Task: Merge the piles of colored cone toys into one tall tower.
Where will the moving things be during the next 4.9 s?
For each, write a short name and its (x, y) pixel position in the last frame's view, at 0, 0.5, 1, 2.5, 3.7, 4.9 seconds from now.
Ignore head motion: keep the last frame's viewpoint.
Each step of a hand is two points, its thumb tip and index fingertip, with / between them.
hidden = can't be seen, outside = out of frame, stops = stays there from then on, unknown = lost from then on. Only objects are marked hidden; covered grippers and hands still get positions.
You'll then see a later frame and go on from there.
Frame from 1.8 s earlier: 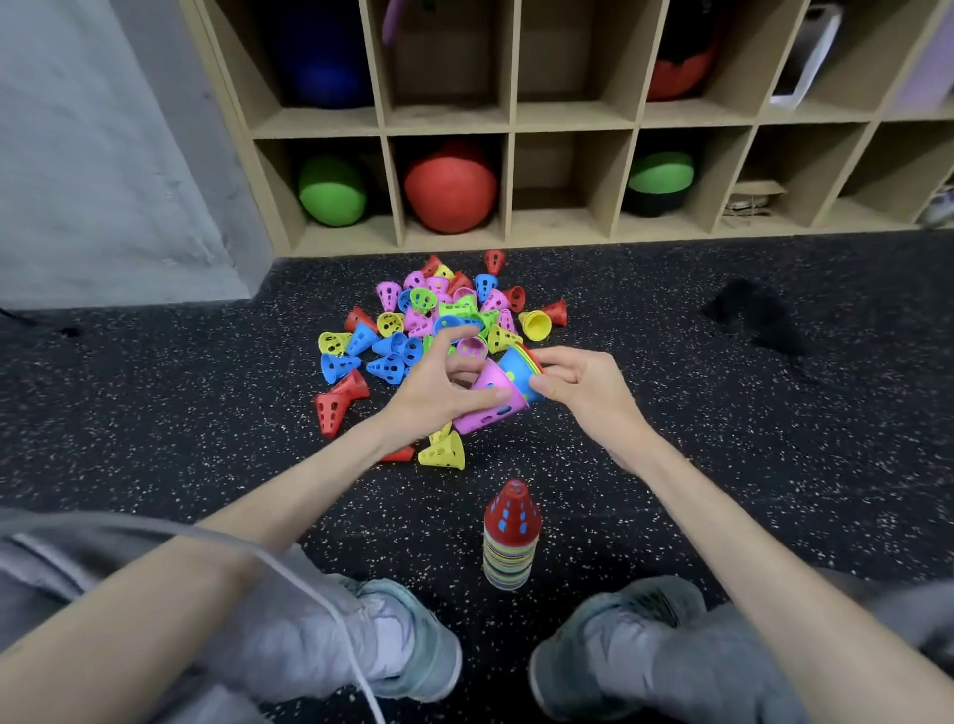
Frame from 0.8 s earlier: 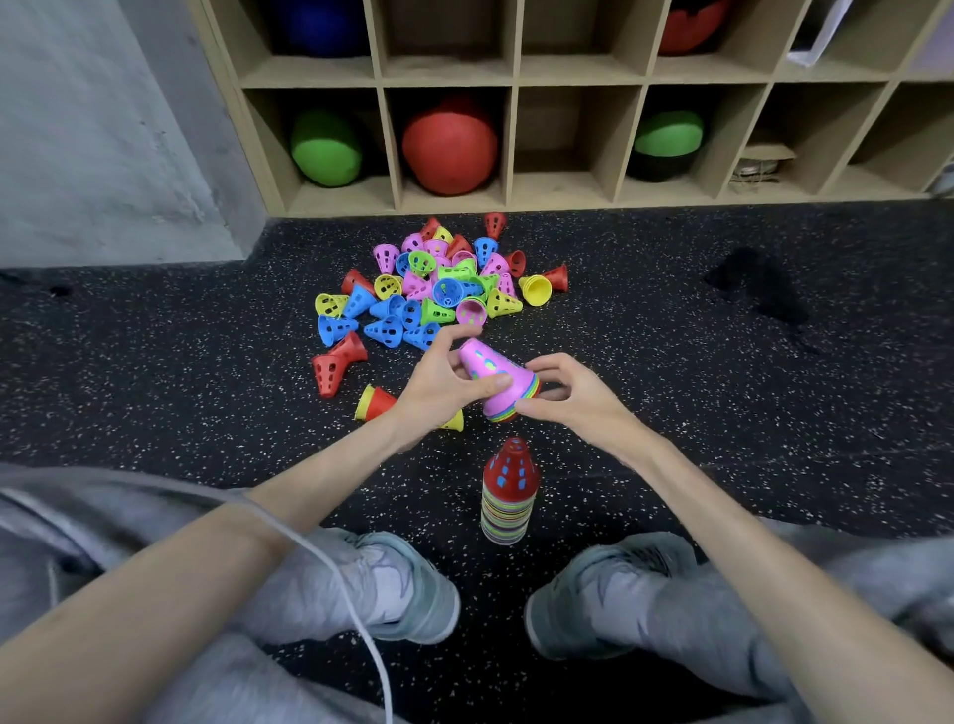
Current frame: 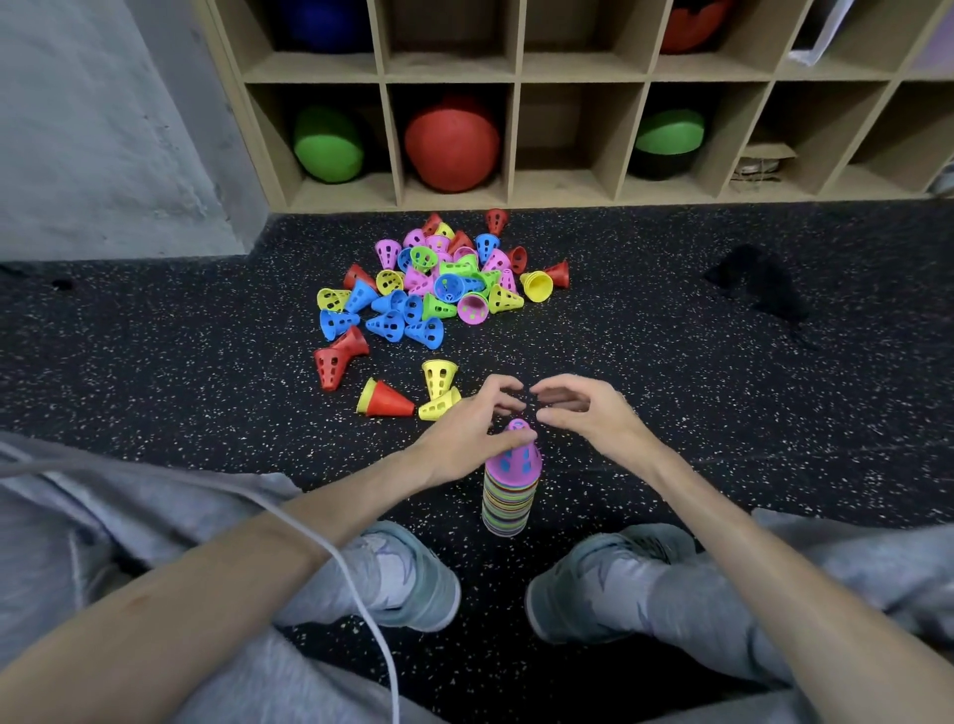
yellow cone: (438, 376) (438, 376) (438, 376) (454, 328) (486, 300) (470, 336)
green cone: (437, 307) (437, 307) (437, 307) (437, 307) (443, 300) (467, 346)
left hand: (536, 431)/(521, 388) (499, 396)/(491, 351) (457, 399)/(438, 370) (456, 336)/(446, 317) (440, 303)/(442, 299) (477, 359)/(452, 325)
right hand: (536, 417)/(530, 393) (509, 381)/(502, 345) (507, 397)/(499, 370) (473, 326)/(468, 322) (503, 297)/(503, 293) (479, 335)/(472, 333)

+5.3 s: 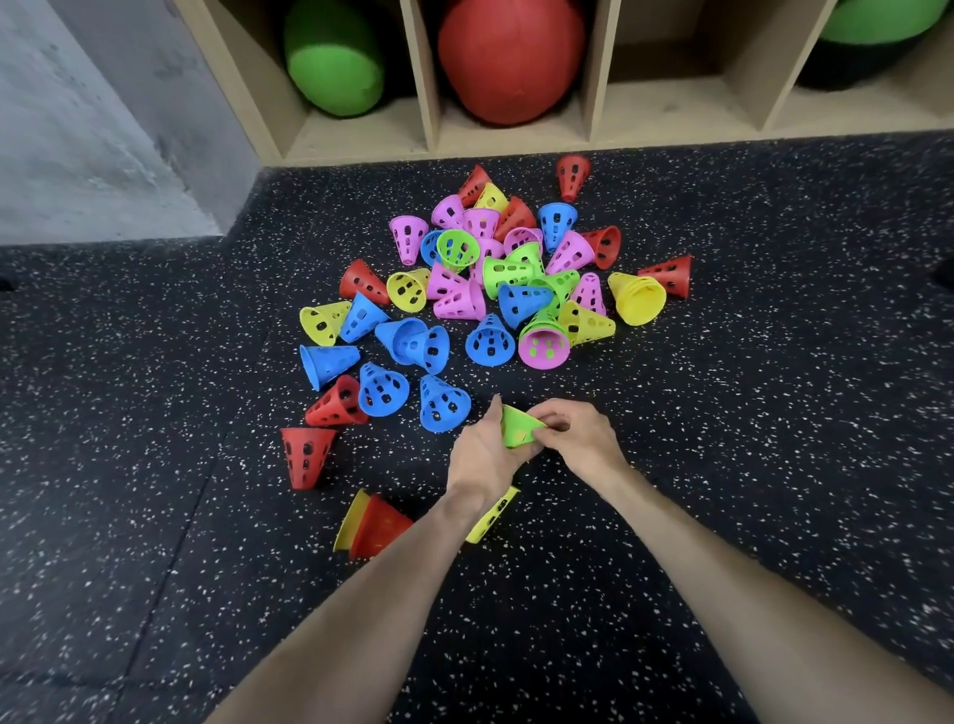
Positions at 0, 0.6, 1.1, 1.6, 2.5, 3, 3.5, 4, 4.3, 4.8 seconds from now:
green cone: (519, 427) (510, 430) (507, 420) (534, 407) hidden hidden hidden hidden hidden hidden
blue cone: (441, 405) (447, 404) (463, 395) (502, 405) (460, 416) (455, 426) (476, 405) hidden hidden hidden
red cone: (337, 403) (337, 403) (337, 403) (337, 403) (335, 392) (364, 414) (455, 407) (517, 405) (536, 414) (542, 424)
left hand: (539, 437)/(490, 390) (473, 406)/(438, 385) (481, 389)/(428, 380) (509, 399)/(486, 386) (359, 385)/(332, 354) (379, 437)/(354, 385) (482, 428)/(457, 376) (539, 421)/(523, 365) (560, 431)/(543, 383) (561, 442)/(542, 400)
right hand: (536, 432)/(524, 419) (532, 431)/(526, 424) (523, 423)/(522, 418) (534, 400)/(529, 397) (491, 417)/(490, 406) (486, 425)/(486, 415) (491, 408)/(487, 395) (547, 412)/(530, 403) (567, 416)/(548, 408) (585, 423)/(557, 412)

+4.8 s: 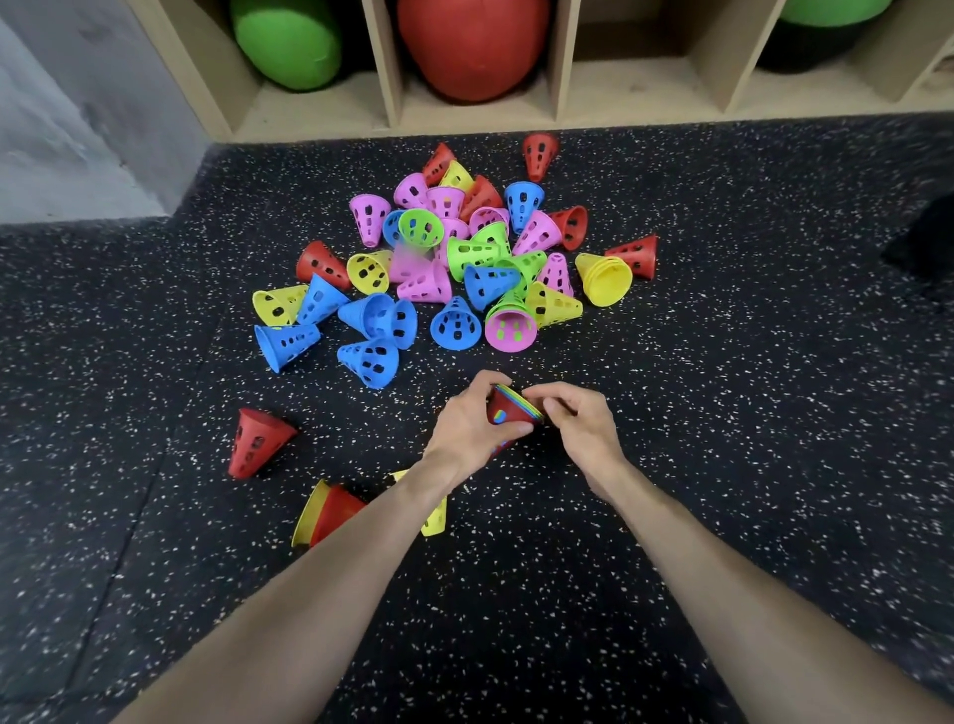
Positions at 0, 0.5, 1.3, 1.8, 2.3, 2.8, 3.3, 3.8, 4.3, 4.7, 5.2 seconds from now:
red cone: (510, 408) (501, 406) (484, 377) (483, 371) (481, 372) (480, 371) (480, 368) (481, 369) (484, 370) (530, 373) (530, 373)
yellow cone: (553, 305) (553, 305) (553, 305) (551, 306) (556, 307) (550, 317) (566, 328) (653, 306) stops
pink cone: (555, 273) (555, 273) (555, 273) (555, 273) (555, 273) (555, 273) (549, 281) (549, 302) (550, 289) (551, 375) (637, 348)
left hand: (529, 425)/(509, 383) (519, 401)/(491, 367) (492, 361)/(467, 344) (486, 358)/(461, 343) (480, 358)/(454, 346) (478, 356)/(454, 348) (480, 355)/(454, 349) (481, 355)/(455, 350) (491, 356)/(461, 345) (492, 410)/(469, 376) (581, 427)/(562, 363)
right hand: (552, 405)/(523, 394) (560, 382)/(535, 374) (562, 321)/(538, 318) (560, 322)/(540, 295) (576, 303)/(552, 282) (541, 308)/(535, 301) (547, 295)/(543, 258) (544, 294)/(535, 286) (568, 272)/(567, 250) (576, 359)/(555, 348) (688, 349)/(662, 330)

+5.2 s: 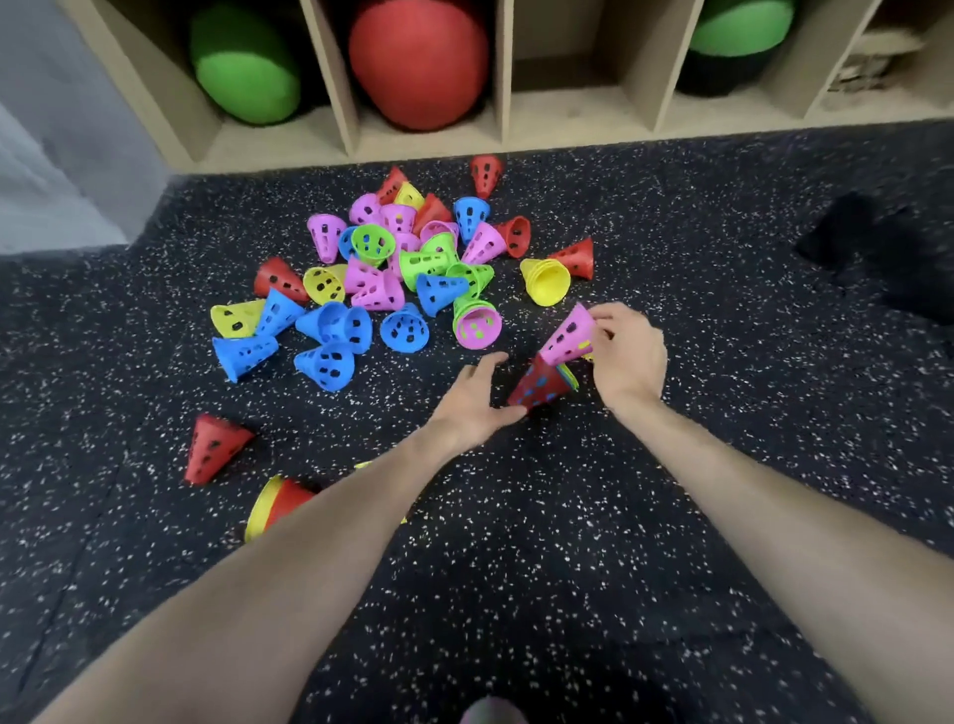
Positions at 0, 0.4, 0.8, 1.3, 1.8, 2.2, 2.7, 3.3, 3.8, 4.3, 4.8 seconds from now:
red cone: (540, 384) (548, 384) (538, 394) (508, 391) outside outside outside outside stops
pink cone: (569, 336) (597, 328) (557, 373) hidden hidden hidden hidden hidden hidden hidden hidden
left hand: (522, 411)/(503, 355) (541, 413)/(524, 371) (531, 426)/(517, 380) (486, 447)/(468, 354) outside outside outside (436, 703)/(426, 586) (416, 556)/(394, 496) (454, 536)/(450, 482) (450, 518)/(444, 483)
right hand: (609, 331)/(587, 316) (634, 331)/(622, 316) (568, 378)/(552, 373) (566, 399)/(576, 381) outside/(620, 669) outside outside (494, 685)/(481, 605) (474, 514)/(463, 478) (463, 418)/(455, 388) (452, 334)/(463, 290)

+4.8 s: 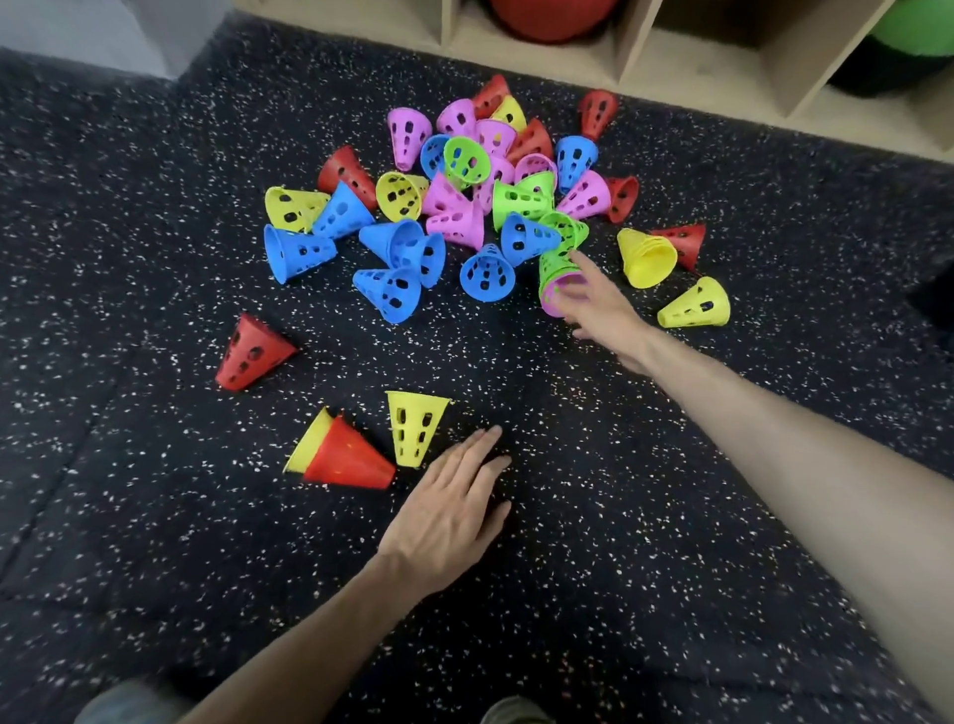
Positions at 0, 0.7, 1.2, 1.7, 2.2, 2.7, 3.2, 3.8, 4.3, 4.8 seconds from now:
nested green and pink cones: (560, 284) (551, 338) (520, 420) (496, 446) (496, 443) (483, 472) (487, 499) (488, 479) (499, 517) (464, 532)
nested red and yellow cones: (341, 452) (341, 452) (341, 452) (341, 452) (341, 452) (344, 462) (354, 461) (362, 530) (395, 596) (429, 597)
left hand: (504, 499)/(499, 458) (503, 496)/(500, 456) (490, 480)/(473, 419) (486, 474)/(478, 426) (480, 478)/(470, 430) (317, 486)/(293, 428) (318, 475)/(317, 449) (338, 519)/(354, 508) (381, 587)/(397, 592) (413, 592)/(431, 590)
right hand: (550, 296)/(570, 249) (572, 344)/(567, 328) (548, 426)/(544, 383) (522, 456)/(505, 438) (521, 448)/(505, 436) (516, 487)/(504, 465) (525, 516)/(508, 498) (536, 501)/(519, 481) (554, 546)/(532, 523) (504, 583)/(476, 557)

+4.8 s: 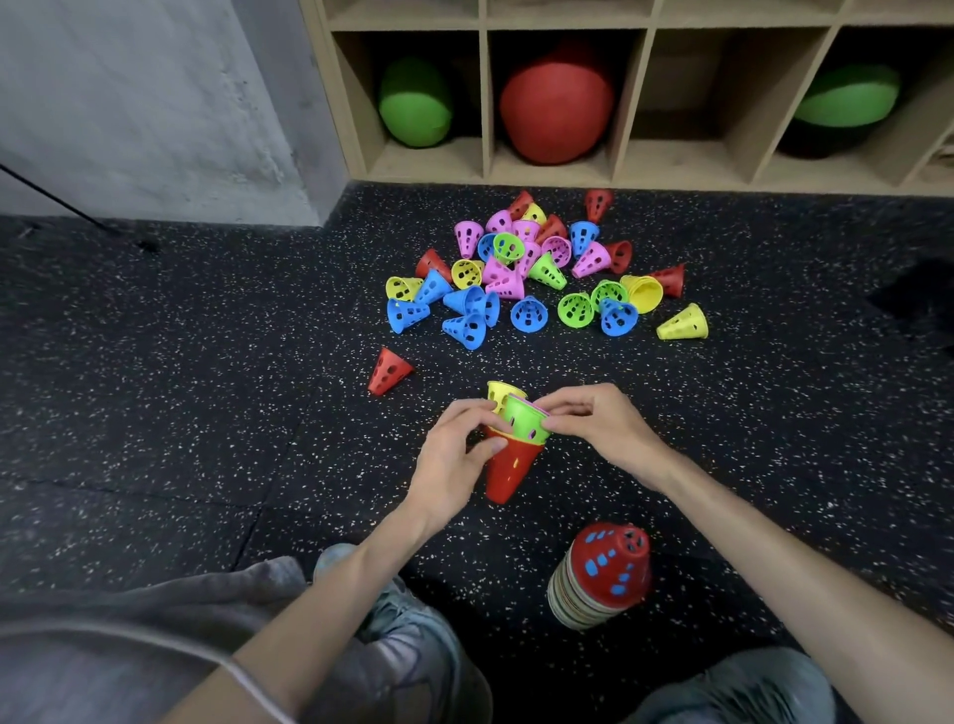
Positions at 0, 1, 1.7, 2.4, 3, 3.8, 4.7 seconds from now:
nested green and pink cones: (525, 419) (517, 424) (487, 417) (458, 438) (462, 438) (490, 410) (587, 303)
nested red and yellow cones: (510, 463) (508, 460) (484, 449) (457, 467) (461, 459) (491, 434) (562, 326)
yellow cone: (502, 394) (502, 394) (502, 394) (479, 388) (459, 426) (489, 403) (593, 299)
left hand: (502, 442)/(511, 431) (516, 440)/(491, 390) (502, 434)/(475, 398) (472, 453)/(438, 423) (477, 453)/(443, 420) (505, 421)/(474, 396) (543, 339)/(527, 301)
right hand: (545, 424)/(530, 410) (536, 442)/(519, 419) (526, 382)/(508, 370) (499, 387)/(492, 369) (474, 434)/(459, 425) (506, 397)/(494, 388) (571, 319)/(573, 320)

